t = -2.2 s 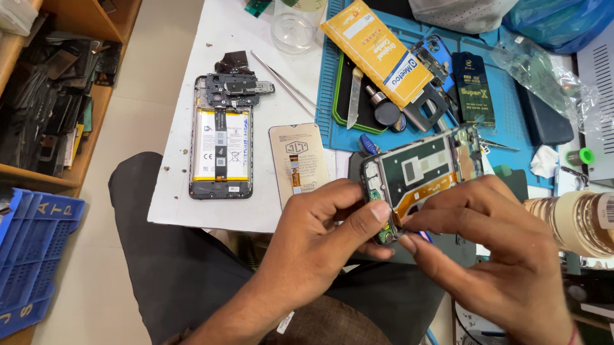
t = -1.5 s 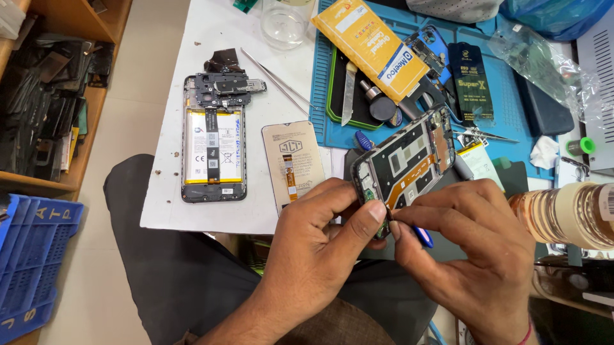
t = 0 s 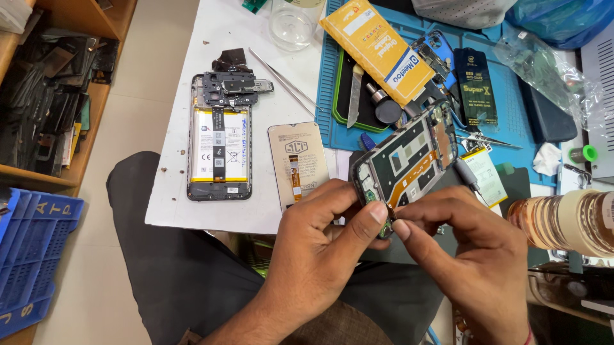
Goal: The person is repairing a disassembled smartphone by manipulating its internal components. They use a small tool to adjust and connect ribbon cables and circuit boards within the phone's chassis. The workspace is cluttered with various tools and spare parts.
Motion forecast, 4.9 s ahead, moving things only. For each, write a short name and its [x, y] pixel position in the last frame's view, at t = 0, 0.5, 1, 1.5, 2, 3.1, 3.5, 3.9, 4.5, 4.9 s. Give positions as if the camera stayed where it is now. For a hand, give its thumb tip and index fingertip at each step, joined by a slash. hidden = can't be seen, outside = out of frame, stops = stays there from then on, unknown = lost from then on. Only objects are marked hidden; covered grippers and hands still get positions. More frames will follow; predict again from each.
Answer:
open smartphone chassis with orange ribbon cable: [406, 168] [408, 169] [404, 173] [405, 164] [413, 169] [406, 172] [401, 171] [400, 170] [406, 162] [412, 154]
left hand: [379, 207]/[383, 218] [381, 210]/[391, 210] [382, 213]/[392, 211] [365, 206]/[381, 206] [370, 207]/[383, 212] [370, 212]/[382, 219] [370, 212]/[380, 219] [368, 211]/[380, 216] [374, 216]/[385, 217] [374, 225]/[376, 197]
right hand: [402, 230]/[405, 215] [406, 229]/[409, 215] [402, 230]/[403, 222] [399, 232]/[401, 214] [410, 237]/[408, 213] [406, 240]/[412, 227] [399, 237]/[407, 228] [402, 231]/[408, 218] [402, 228]/[412, 212] [399, 232]/[405, 204]

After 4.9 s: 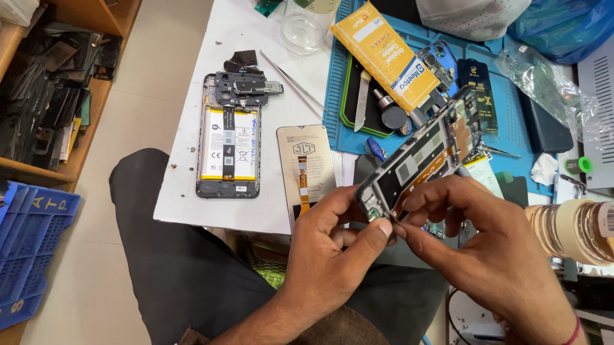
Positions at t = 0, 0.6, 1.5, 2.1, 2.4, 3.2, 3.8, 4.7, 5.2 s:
open smartphone chassis with orange ribbon cable: [420, 158] [426, 162] [407, 133] [372, 151] [370, 144] [372, 146] [350, 145] [338, 146] [321, 148]
left hand: [383, 226]/[383, 199] [378, 217]/[389, 205] [381, 217]/[373, 187] [392, 213]/[373, 172] [398, 212]/[382, 165] [396, 213]/[380, 168] [386, 204]/[362, 169] [389, 207]/[361, 170] [384, 210]/[354, 176]
right hand: [405, 234]/[412, 207] [408, 234]/[418, 211] [402, 229]/[408, 212] [412, 236]/[397, 222] [416, 220]/[405, 215] [415, 225]/[406, 219] [411, 216]/[401, 202] [411, 214]/[398, 199] [404, 212]/[393, 194]

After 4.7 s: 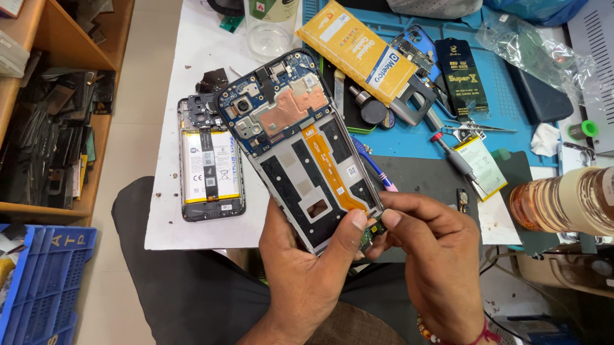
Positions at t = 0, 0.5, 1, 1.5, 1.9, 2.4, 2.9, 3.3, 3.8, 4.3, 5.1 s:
open smartphone chassis with orange ribbon cable: [304, 156] [287, 161] [285, 163] [297, 165] [300, 164] [303, 161] [307, 160] [310, 159] [318, 157] stops
left hand: [356, 216]/[326, 180] [352, 219]/[320, 187] [350, 222]/[319, 189] [360, 229]/[320, 184] [359, 234]/[320, 177] [365, 229]/[321, 176] [364, 232]/[325, 176] [373, 239]/[336, 184] [371, 237]/[339, 182] stops
right hand: [392, 216]/[379, 201] [385, 215]/[373, 196] [382, 213]/[375, 195] [379, 213]/[375, 193] [380, 212]/[375, 192] [381, 209]/[378, 192] [382, 209]/[380, 191] [384, 214]/[383, 189] [384, 215]/[381, 188] [384, 214]/[380, 184] [387, 224]/[385, 187]

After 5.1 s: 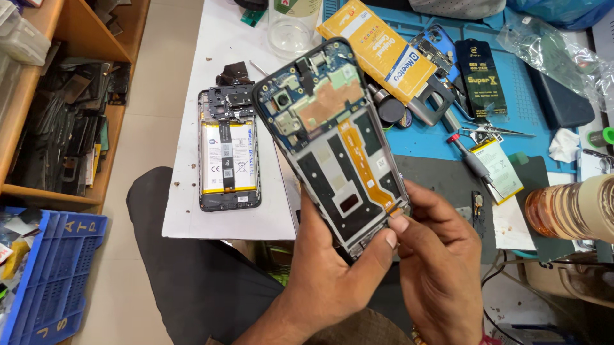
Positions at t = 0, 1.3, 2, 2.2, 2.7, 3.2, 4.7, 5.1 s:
open smartphone chassis with orange ribbon cable: [334, 150] [344, 150] [354, 171] [357, 178] [370, 194] [381, 196] [396, 212] [398, 216]
left hand: [387, 237]/[358, 179] [384, 240]/[361, 179] [356, 226]/[364, 171] [354, 236]/[369, 178] [370, 255]/[385, 203] [376, 258]/[390, 209] [388, 249]/[399, 221] [390, 254]/[401, 224]
right hand: [402, 224]/[401, 187] [397, 216]/[400, 182] [405, 251]/[417, 201] [404, 272]/[405, 225] [421, 286]/[416, 252] [434, 290]/[424, 259] [413, 267]/[418, 236] [415, 275]/[419, 245]

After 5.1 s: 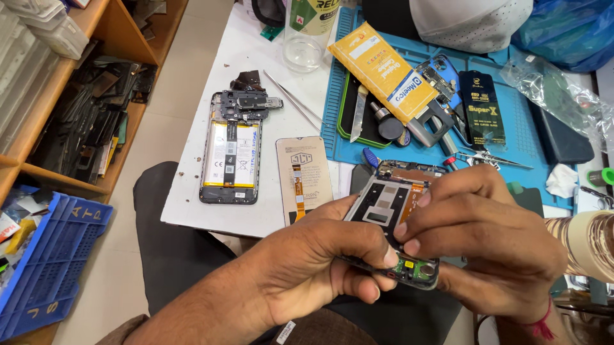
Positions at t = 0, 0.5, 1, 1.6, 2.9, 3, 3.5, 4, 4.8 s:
open smartphone chassis with orange ribbon cable: [398, 218] [401, 224] [400, 229] [399, 226] [314, 135] [306, 143] [365, 263] [383, 274] [400, 278]
left hand: [388, 252]/[401, 228] [388, 260]/[402, 228] [386, 264]/[403, 233] [386, 261]/[402, 234] [378, 229]/[300, 122] [382, 225]/[301, 132] [365, 262]/[339, 213] [389, 254]/[377, 257] [389, 261]/[378, 262]
right hand: [410, 275]/[416, 247] [425, 272]/[415, 250] [415, 279]/[414, 256] [425, 287]/[412, 261] [399, 232]/[386, 220] [397, 226]/[387, 217] [441, 233]/[438, 229] [420, 252]/[407, 228] [424, 275]/[425, 247]

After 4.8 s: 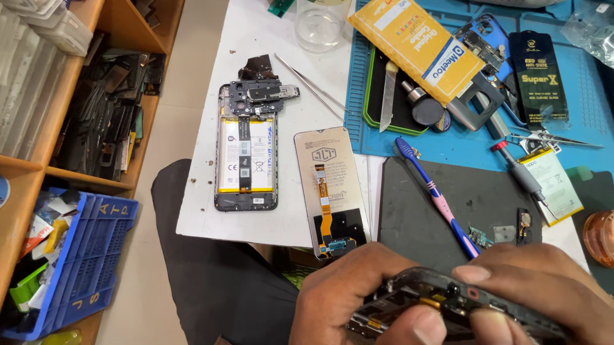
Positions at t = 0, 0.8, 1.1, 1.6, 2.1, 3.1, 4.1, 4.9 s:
open smartphone chassis with orange ribbon cable: [446, 311] [464, 306] [468, 302] [468, 300] [465, 303] [452, 317] [440, 307] [437, 304]
left hand: [434, 309]/[417, 293] [451, 326]/[428, 283] [458, 326]/[437, 282] [465, 328]/[439, 277] [466, 327]/[432, 281] [443, 313]/[429, 278] [454, 299]/[429, 274] [449, 289]/[419, 278]
right hand: [475, 299]/[476, 265] [512, 295]/[492, 260] [516, 292]/[496, 258] [512, 291]/[489, 258] [505, 296]/[486, 263] [483, 324]/[480, 268] [456, 315]/[481, 272] [450, 316]/[468, 273]

